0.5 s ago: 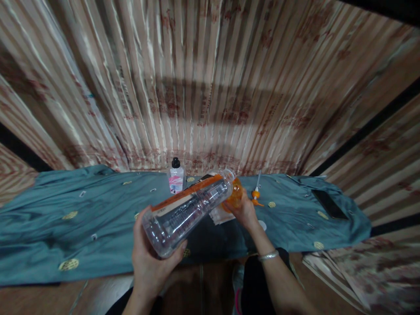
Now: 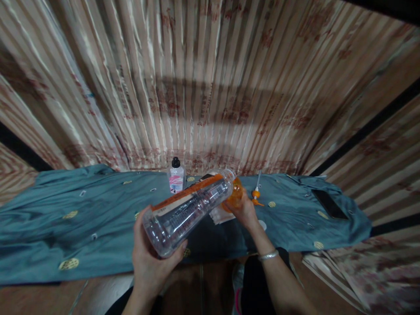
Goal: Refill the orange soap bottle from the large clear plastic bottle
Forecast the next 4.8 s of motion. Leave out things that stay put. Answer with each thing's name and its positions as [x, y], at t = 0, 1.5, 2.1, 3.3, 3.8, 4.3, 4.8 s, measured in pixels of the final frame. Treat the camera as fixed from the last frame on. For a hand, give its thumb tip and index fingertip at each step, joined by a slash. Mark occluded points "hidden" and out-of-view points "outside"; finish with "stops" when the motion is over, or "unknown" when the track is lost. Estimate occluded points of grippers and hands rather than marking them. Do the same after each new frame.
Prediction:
left hand: [180, 236]/[150, 208] [180, 236]/[150, 207] [181, 235]/[148, 208] [180, 238]/[149, 208] [181, 236]/[150, 208] [183, 230]/[151, 206] [183, 228]/[152, 205]

